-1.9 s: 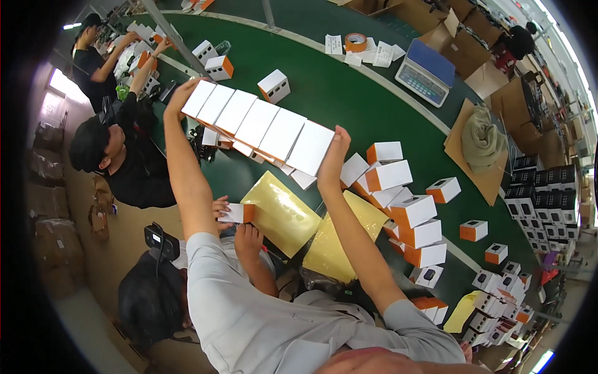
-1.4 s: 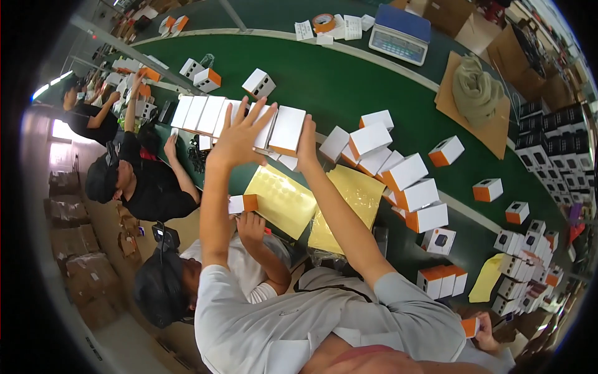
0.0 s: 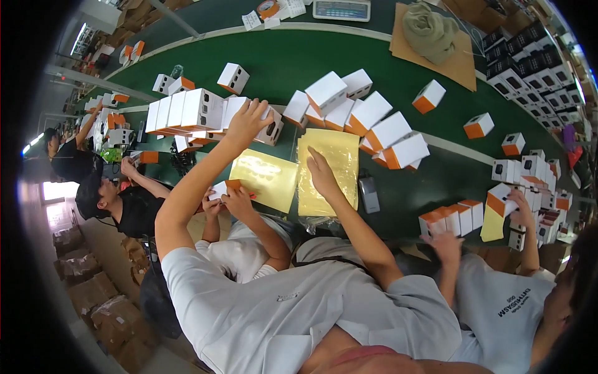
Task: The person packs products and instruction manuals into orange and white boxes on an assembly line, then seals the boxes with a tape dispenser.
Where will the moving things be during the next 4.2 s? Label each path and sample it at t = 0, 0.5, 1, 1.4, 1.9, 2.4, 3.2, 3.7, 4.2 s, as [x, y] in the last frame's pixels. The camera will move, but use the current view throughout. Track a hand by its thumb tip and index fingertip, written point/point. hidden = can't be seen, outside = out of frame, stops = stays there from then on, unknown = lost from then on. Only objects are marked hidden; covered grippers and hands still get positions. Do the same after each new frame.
orange and white box: [478, 126] [478, 126] [478, 126] [478, 126] [478, 126] [478, 126] [478, 126] [494, 129] [489, 131]
orange and white box: hidden hidden hidden hidden hidden hidden [565, 184] [550, 171] [536, 161]
left hand: [254, 126]/[270, 112] [266, 114]/[263, 96] [334, 160]/[324, 145] [367, 266]/[365, 257] [344, 189]/[338, 185] [411, 217]/[415, 207] [442, 174]/[439, 165] [492, 137]/[497, 117] [488, 144]/[491, 124]
right hand: [308, 159]/[310, 149] [369, 219]/[368, 210] [382, 251]/[378, 246] [381, 264]/[377, 260] [380, 299]/[379, 297] [418, 283]/[416, 281] [552, 181]/[552, 177] [539, 163]/[546, 161] [533, 161]/[538, 163]

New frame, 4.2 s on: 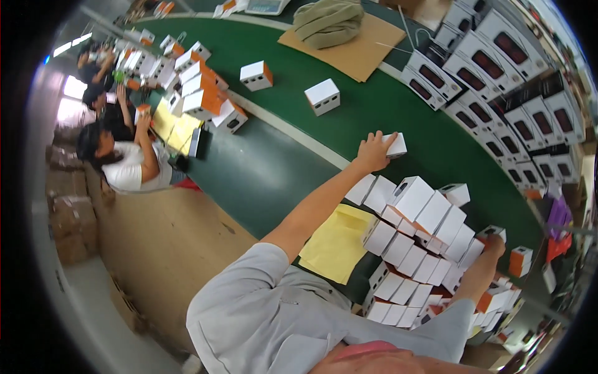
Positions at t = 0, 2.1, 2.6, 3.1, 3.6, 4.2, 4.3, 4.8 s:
orange and white box: [394, 145] [260, 235] [304, 232] [304, 230] [321, 235] [330, 233] [335, 229] [334, 218]
orange and white box: [492, 235] [287, 256] [318, 251] [320, 245] [336, 250] [342, 250] [346, 246] [346, 234]
orange and white box: [454, 194] [325, 256] [338, 252] [339, 249] [357, 258] [363, 261] [365, 259] [366, 245]
left hand: [387, 161]/[396, 134] [251, 239]/[270, 218] [307, 237]/[308, 215] [313, 238]/[309, 218] [320, 231]/[321, 215] [327, 231]/[330, 218] [331, 229]/[334, 215] [329, 217]/[329, 204]
right hand: [487, 233]/[496, 240] [298, 283]/[339, 269] [327, 260]/[353, 258] [333, 251]/[357, 247] [350, 253]/[364, 251] [353, 256]/[363, 250] [358, 254]/[370, 249] [359, 241]/[377, 239]

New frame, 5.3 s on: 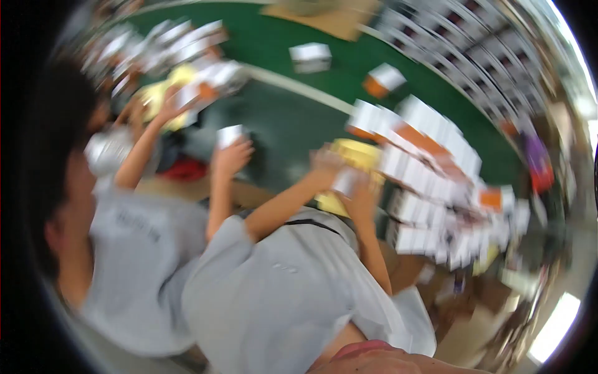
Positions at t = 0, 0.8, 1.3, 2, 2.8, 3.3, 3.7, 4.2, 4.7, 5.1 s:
orange and white box: [332, 174] [336, 174] [413, 154] hidden hidden hidden hidden hidden hidden hidden
orange and white box: [347, 181] [348, 188] [427, 164] stops
orange and white box: [384, 80] [384, 80] [384, 80] [404, 89] [401, 156] stops
orange and white box: [310, 57] [310, 57] [310, 57] [358, 66] [388, 110] [394, 112] stops
yellow sticker sheet: [355, 157] [355, 157] [355, 157] [355, 157] [355, 157] [346, 171] [339, 178] [339, 168] [372, 190] [374, 213]
yellow sticker sheet: hidden hidden hidden hidden hidden hidden [351, 148] [328, 148] [331, 167] [352, 182]
left hand: [331, 183]/[342, 161] [335, 189]/[365, 168] [411, 183]/[432, 153] [352, 85]/[353, 58] [382, 104]/[374, 86] [321, 160]/[318, 157] [324, 168]/[332, 175] [322, 158]/[318, 160] [309, 167]/[302, 155] [350, 177]/[356, 168]
right hand: [338, 191]/[357, 170] [349, 207]/[368, 175] [435, 191]/[450, 168] [412, 100]/[407, 74] [378, 191]/[378, 181] [354, 204]/[356, 204] [349, 202]/[355, 197] [359, 185]/[361, 184] [406, 205]/[398, 195] [400, 206]/[393, 192]

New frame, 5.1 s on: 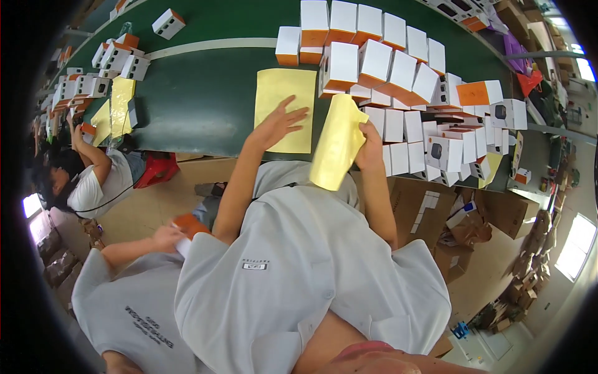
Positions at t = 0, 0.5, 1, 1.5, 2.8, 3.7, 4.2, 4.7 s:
yellow sticker sheet: [338, 142] [375, 143] [377, 171] [380, 174] [251, 100] [293, 120] [317, 142] [339, 149]
left hand: [286, 106]/[299, 97] [348, 135]/[357, 130] [346, 133]/[358, 132] [355, 172]/[370, 146] [220, 128]/[225, 118] [293, 137]/[295, 104] [318, 130]/[315, 123] [337, 125]/[336, 114]
right hand: [361, 124]/[348, 110] [386, 128]/[373, 116] [398, 145]/[388, 137] [396, 146]/[390, 140] [287, 133]/[277, 135] [313, 141]/[306, 135] [344, 118]/[348, 107] [345, 114]/[348, 110]

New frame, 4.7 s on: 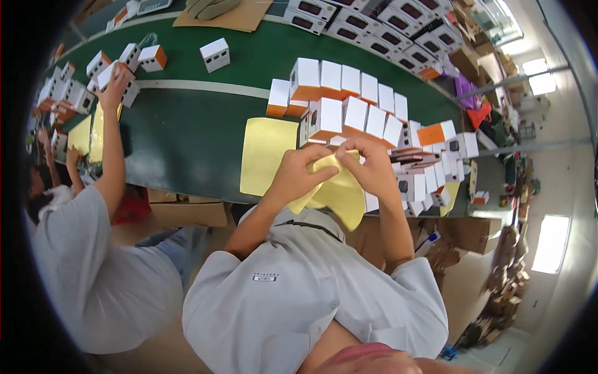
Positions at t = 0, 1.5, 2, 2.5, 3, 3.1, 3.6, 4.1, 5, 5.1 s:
yellow sticker sheet: [332, 189] [329, 194] [333, 197] [333, 195] [333, 194] [333, 193] [336, 192] [254, 173] [275, 158] [275, 158]
left hand: [331, 168]/[330, 159] [338, 162]/[330, 160] [334, 158]/[331, 160] [337, 161]/[335, 160] [330, 153]/[327, 158] [331, 151]/[328, 156] [332, 149]/[331, 155] [322, 144]/[312, 114] [322, 135]/[317, 108] [322, 136]/[317, 108]
right hand: [340, 158]/[341, 155] [347, 159]/[348, 154] [349, 163]/[347, 156] [348, 166]/[350, 157] [345, 159]/[344, 148] [345, 158]/[343, 148] [346, 161]/[347, 151] [368, 150]/[371, 147] [327, 123]/[329, 126] [328, 124]/[330, 128]

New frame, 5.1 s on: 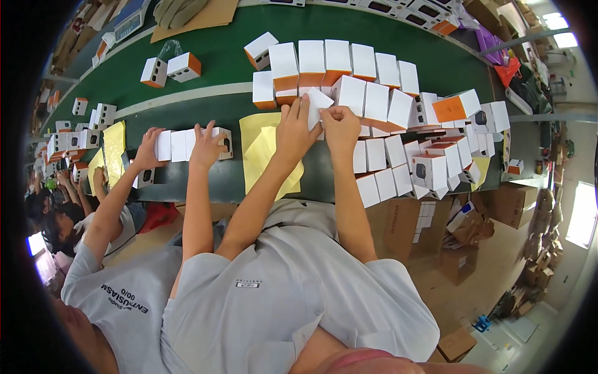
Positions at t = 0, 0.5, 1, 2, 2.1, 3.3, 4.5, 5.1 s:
orange and white box: [318, 106] [314, 109] [286, 134] [266, 163] [267, 163] hidden hidden hidden
yellow sticker sheet: [269, 159] [263, 153] [264, 189] [246, 193] [244, 195] [262, 189] [260, 210] [252, 209]
left hand: [318, 124]/[305, 95] [312, 126]/[302, 99] [282, 152]/[278, 123] [247, 146]/[249, 151] [246, 145]/[246, 149] [251, 185]/[256, 175] [253, 187]/[249, 184] [246, 180]/[242, 178]
right hand: [322, 111]/[327, 114] [320, 114]/[336, 108] [290, 131]/[297, 118] [271, 145]/[275, 157] [272, 141]/[279, 159] [281, 147]/[283, 145] [264, 180]/[267, 172] [259, 179]/[250, 174]

